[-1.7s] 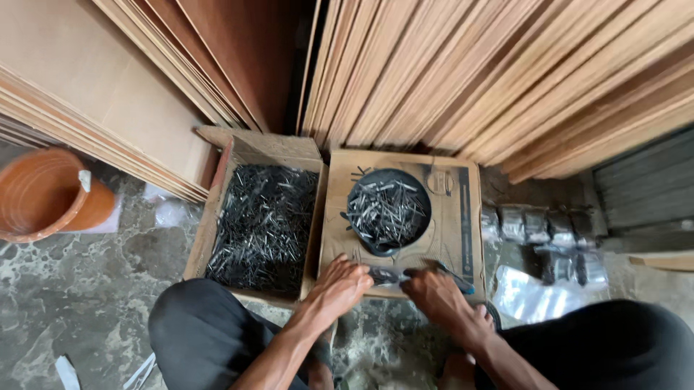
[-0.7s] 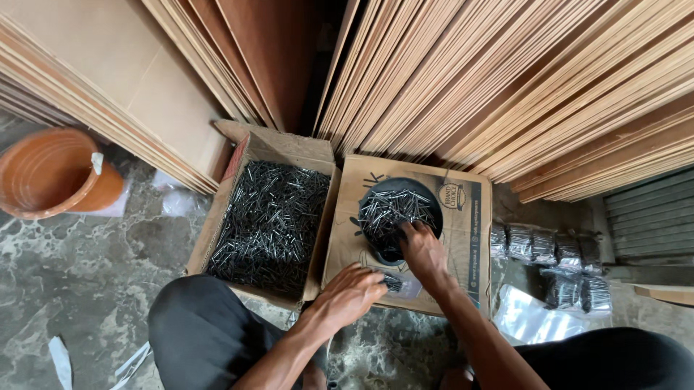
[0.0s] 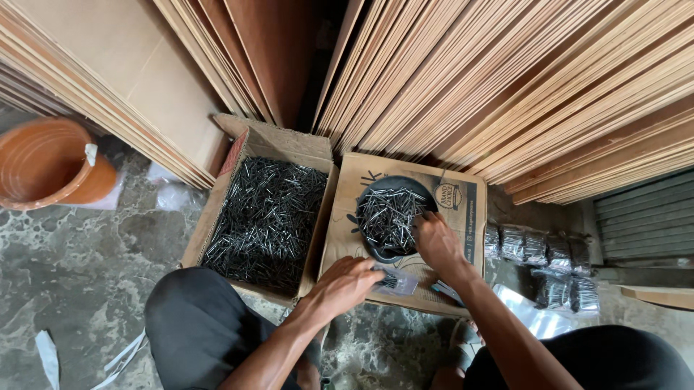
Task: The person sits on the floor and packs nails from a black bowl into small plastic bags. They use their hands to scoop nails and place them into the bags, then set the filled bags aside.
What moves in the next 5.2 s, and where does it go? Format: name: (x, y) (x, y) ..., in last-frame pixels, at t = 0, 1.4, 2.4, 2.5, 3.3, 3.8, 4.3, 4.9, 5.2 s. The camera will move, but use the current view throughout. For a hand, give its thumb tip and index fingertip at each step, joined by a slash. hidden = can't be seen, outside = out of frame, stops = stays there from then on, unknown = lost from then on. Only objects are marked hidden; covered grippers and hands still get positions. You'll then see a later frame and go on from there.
left hand: (366, 286)/(375, 286) (367, 288)/(357, 292) (376, 288)/(376, 300) (378, 289)/(378, 297) (372, 285)/(379, 288) (368, 287)/(376, 286) (364, 287)/(377, 288) (363, 288)/(362, 292) (377, 286)/(368, 288)
right hand: (416, 233)/(415, 230) (392, 279)/(392, 277) (395, 241)/(409, 233) (398, 243)/(409, 236) (401, 238)/(416, 236) (402, 234)/(413, 230) (407, 236)/(413, 228) (392, 267)/(390, 263) (392, 286)/(392, 283)

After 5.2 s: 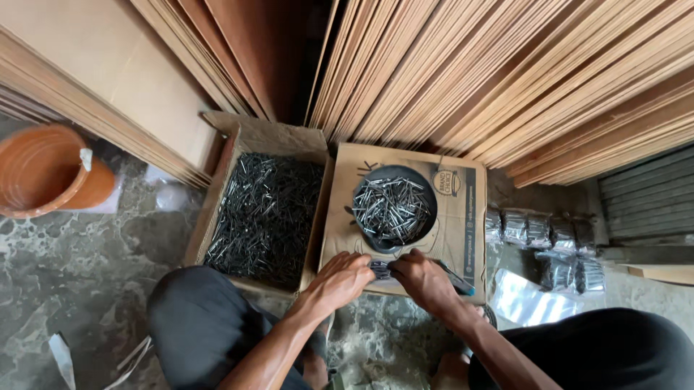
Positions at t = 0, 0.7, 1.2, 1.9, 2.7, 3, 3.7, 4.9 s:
left hand: (376, 275)/(368, 278) (366, 279)/(362, 283) (349, 287)/(360, 277) (355, 287)/(354, 294) (355, 289)/(372, 283) (361, 287)/(376, 284) (369, 286)/(374, 291) (375, 280)/(380, 275)
right hand: (392, 275)/(392, 271) (398, 280)/(402, 281) (390, 289)/(388, 273) (403, 235)/(401, 231) (395, 225)/(401, 223) (399, 215)/(403, 213) (397, 248)/(398, 243) (393, 274)/(389, 274)

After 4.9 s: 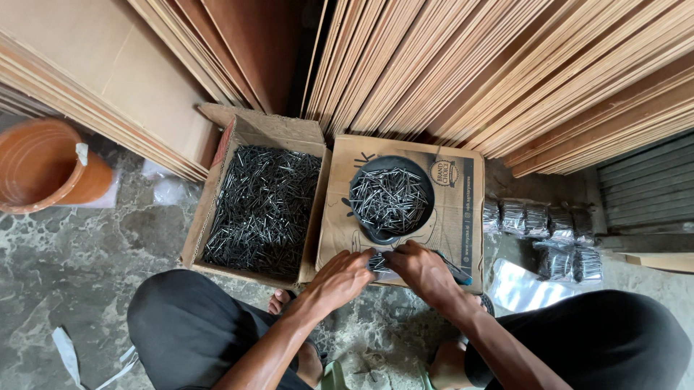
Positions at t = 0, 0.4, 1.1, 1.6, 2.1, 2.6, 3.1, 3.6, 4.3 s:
left hand: (370, 271)/(376, 266) (368, 271)/(376, 263) (360, 269)/(368, 267) (361, 275)/(365, 270) (367, 276)/(372, 275) (372, 280)/(376, 283) (367, 277)/(375, 277) (371, 274)/(365, 283) (371, 274)/(364, 282)
right hand: (389, 265)/(385, 265) (387, 266)/(387, 266) (405, 272)/(408, 275) (410, 272)/(413, 276) (398, 263)/(400, 267) (404, 209)/(401, 209) (398, 201)/(404, 196) (399, 257)/(398, 251) (393, 261)/(390, 253)

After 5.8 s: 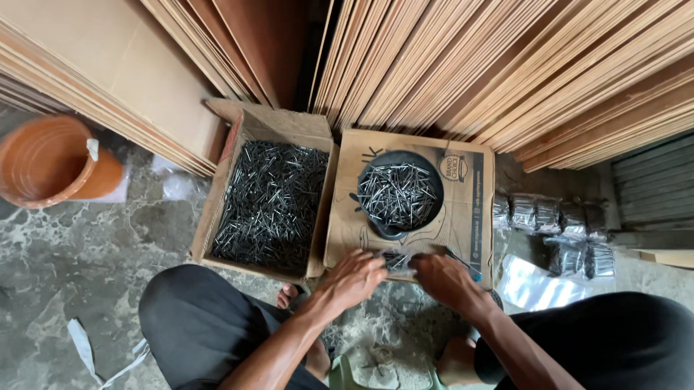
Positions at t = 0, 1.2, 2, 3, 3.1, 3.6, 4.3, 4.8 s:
right hand: (417, 279)/(417, 276) (413, 294)/(398, 268) (409, 295)/(397, 273) (408, 287)/(395, 266) (407, 286)/(395, 269) (408, 287)/(402, 272) stops

